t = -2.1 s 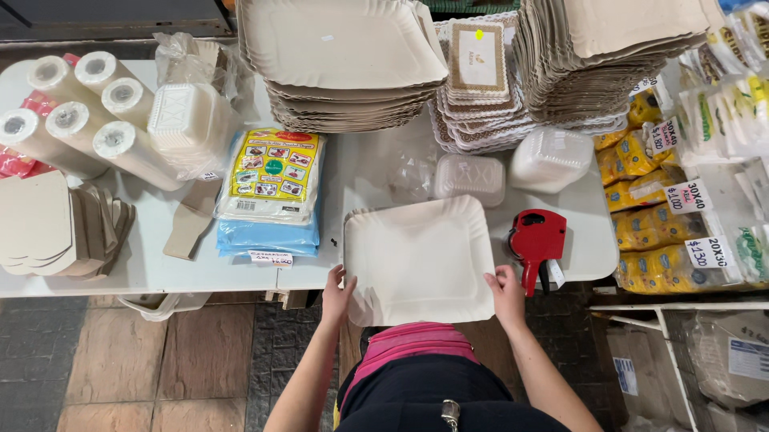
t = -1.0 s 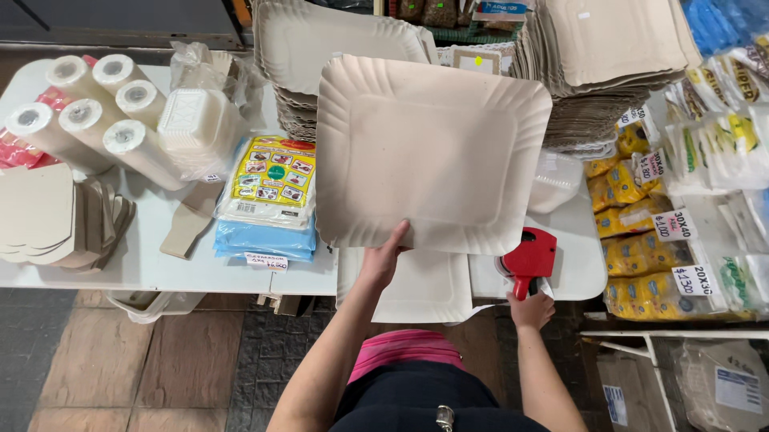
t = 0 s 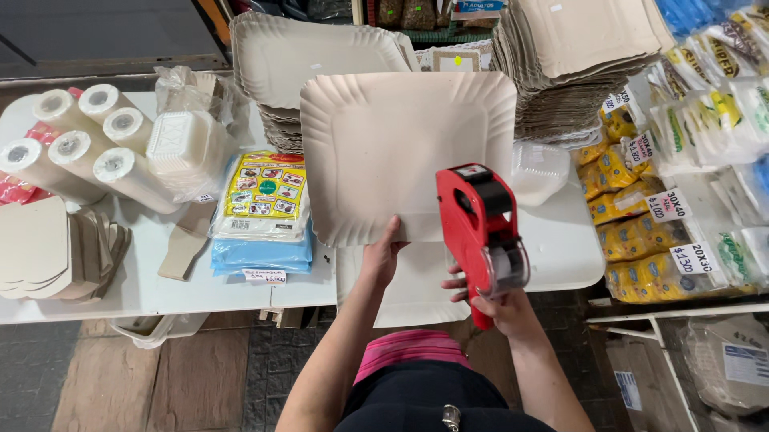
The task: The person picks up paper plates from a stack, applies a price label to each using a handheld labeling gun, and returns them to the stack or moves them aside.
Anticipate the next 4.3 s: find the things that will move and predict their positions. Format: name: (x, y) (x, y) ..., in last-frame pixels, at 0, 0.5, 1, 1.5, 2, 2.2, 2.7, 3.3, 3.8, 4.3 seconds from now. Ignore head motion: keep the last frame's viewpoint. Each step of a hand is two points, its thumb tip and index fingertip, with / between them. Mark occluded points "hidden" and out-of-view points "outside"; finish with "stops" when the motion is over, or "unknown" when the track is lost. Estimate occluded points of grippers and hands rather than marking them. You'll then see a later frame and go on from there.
red price labeling gun: (478, 230) (421, 217) (439, 262) (585, 268) (536, 262) (526, 256) (517, 247) stops
rectangular paper plate: (406, 158) (433, 163) (426, 158) (337, 42) (326, 68) stops
rectangular paper plate: (408, 286) (408, 286) (408, 286) (408, 286) (408, 286) (408, 286) (408, 286) (398, 275) (390, 276) (400, 249)
left hand: (396, 226)/(392, 224) (406, 224)/(404, 215) (403, 223)/(405, 225) (337, 87)/(325, 92) (386, 154)/(371, 103) (355, 160)/(359, 110) (365, 225)/(355, 183) (361, 300)/(332, 283) (361, 294)/(334, 282) (311, 285)/(307, 277)
right hand: (470, 299)/(463, 265) (434, 273)/(435, 241) (462, 317)/(449, 287) (567, 315)/(557, 292) (531, 300)/(538, 291) (520, 290)/(527, 285) (509, 284)/(536, 271) (453, 302)/(470, 287) (455, 286)/(465, 280) (492, 265)/(498, 260)

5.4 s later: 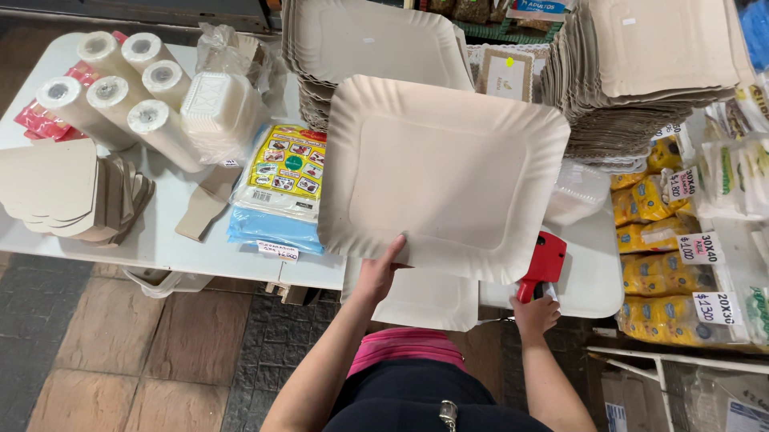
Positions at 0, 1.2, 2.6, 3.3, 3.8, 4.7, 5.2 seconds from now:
red price labeling gun: (543, 260) (476, 241) (537, 266) (538, 256) stops
rectangular paper plate: (439, 178) (459, 169) (416, 89) (400, 53) (387, 36) (374, 35) (374, 35)
rectangular paper plate: (415, 298) (415, 298) (415, 298) (415, 298) (415, 298) (406, 268) (405, 265)
left hand: (400, 239)/(397, 235) (423, 232)/(424, 221) (390, 147)/(386, 146) (415, 148)/(395, 110) (396, 101)/(416, 78) (362, 292)/(341, 274) (360, 285)/(340, 271)
right hand: (513, 298)/(545, 297) (449, 279)/(447, 270) (507, 290)/(542, 299) (523, 310)/(549, 308) (499, 321)/(519, 311) (455, 309)/(475, 295) (466, 289)/(471, 287)

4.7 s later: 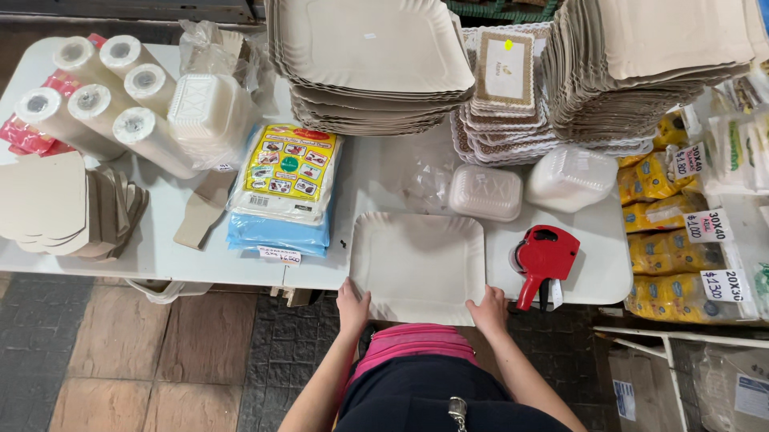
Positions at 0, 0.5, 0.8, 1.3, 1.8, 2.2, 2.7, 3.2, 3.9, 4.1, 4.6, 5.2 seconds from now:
red price labeling gun: (546, 256) (546, 256) (546, 256) (546, 256) (562, 249) (549, 249) (640, 306) (488, 272) (488, 313) (582, 322) (648, 315) (576, 270)
rectangular paper plate: (417, 268) (414, 265) (418, 254) (463, 212) (445, 208) (430, 210) (418, 194) (437, 196) (442, 191) (409, 131) (366, 33) (367, 45)
left hand: (370, 290)/(348, 272) (368, 282)/(346, 269) (367, 277)/(345, 266) (392, 292)/(384, 268) (416, 263)/(408, 270) (403, 271)/(399, 280) (403, 253)/(409, 276) (414, 258)/(408, 253) (416, 254)/(413, 247) (393, 204)/(386, 196) (361, 63)/(349, 85) (361, 128)/(351, 129)
right hand: (465, 300)/(484, 285) (477, 282)/(482, 279) (464, 278)/(492, 254) (531, 276)/(559, 243) (541, 256)/(564, 266) (526, 277)/(549, 279) (583, 347)/(558, 326) (458, 307)/(450, 299) (476, 342)/(467, 330) (532, 354)/(515, 338) (578, 343)/(563, 326) (542, 308)/(552, 300)

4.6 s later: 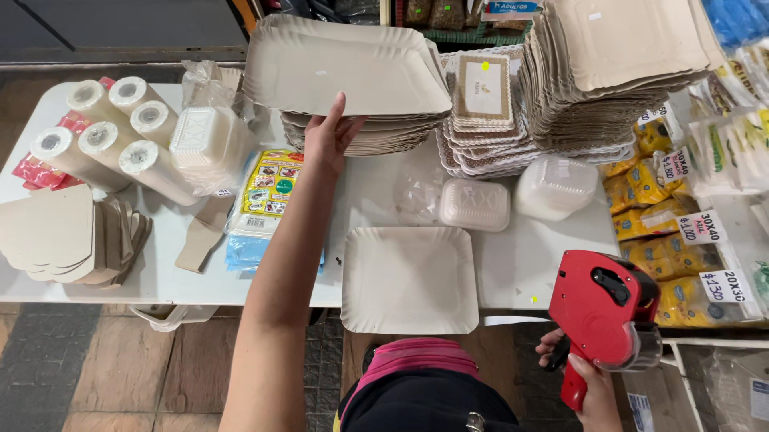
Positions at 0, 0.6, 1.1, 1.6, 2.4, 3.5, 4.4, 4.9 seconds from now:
red price labeling gun: (601, 312) (544, 275) (518, 266) (524, 267) (524, 267) (524, 267) (524, 267) (542, 271)
rectangular paper plate: (410, 280) (410, 280) (410, 280) (410, 280) (410, 285) (435, 256) (432, 226) (428, 222)
left hand: (341, 95)/(333, 115) (345, 153)/(337, 155) (357, 300)/(351, 288) (365, 309)/(339, 292) (367, 304)/(344, 292) (357, 293)/(334, 276) (410, 280)/(403, 299) (408, 283)/(405, 305)
right hand: (569, 352)/(554, 336) (535, 320)/(545, 311) (508, 295)/(537, 291) (480, 312)/(491, 294) (448, 315)/(463, 302) (514, 282)/(516, 275) (523, 282)/(539, 274) (527, 298)/(543, 282)

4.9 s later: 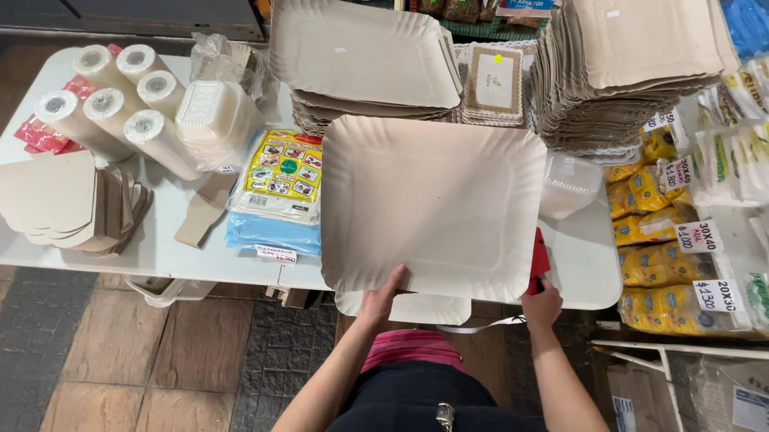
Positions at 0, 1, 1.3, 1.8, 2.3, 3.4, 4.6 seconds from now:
red price labeling gun: (540, 258) (449, 276) (451, 281) (542, 329) (660, 338) (573, 311) (530, 266)
rectangular paper plate: (430, 206) (442, 213) (449, 214) (420, 185) (358, 35) (365, 57) (365, 57)
rectangular paper plate: (415, 308) (415, 308) (415, 308) (415, 308) (415, 308) (415, 308) (408, 271)
left hand: (405, 268)/(400, 290) (414, 276)/(406, 272) (419, 261)/(413, 269) (404, 250)/(408, 266) (353, 85)/(343, 99) (393, 149)/(399, 124) (342, 290)/(340, 282)
right hand: (521, 293)/(538, 278) (445, 302)/(449, 286) (444, 305)/(460, 289) (517, 361)/(517, 339) (603, 353)/(606, 344) (546, 336)/(562, 339) (458, 317)/(475, 303)

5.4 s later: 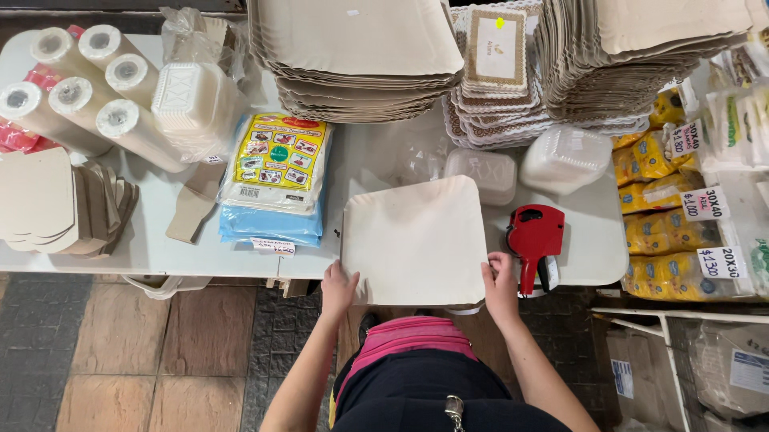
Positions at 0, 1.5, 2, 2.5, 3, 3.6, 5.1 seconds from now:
red price labeling gun: (535, 236) (552, 242) (542, 243) (465, 216) (460, 240) (562, 241) (529, 241)
rectangular paper plate: (415, 242) (420, 193) (436, 187) (428, 195) (435, 189) (381, 197) (367, 1)
left hand: (360, 271)/(337, 257) (399, 251)/(393, 274) (407, 243)/(394, 232) (414, 246)/(403, 254) (398, 238)/(398, 241) (366, 252)/(358, 260) (300, 56)/(244, 8)
right hand: (484, 261)/(491, 255) (537, 272)/(545, 270) (532, 321)/(504, 277) (465, 278)/(458, 240) (468, 303)/(454, 275) (541, 274)/(570, 265) (485, 74)/(526, 39)

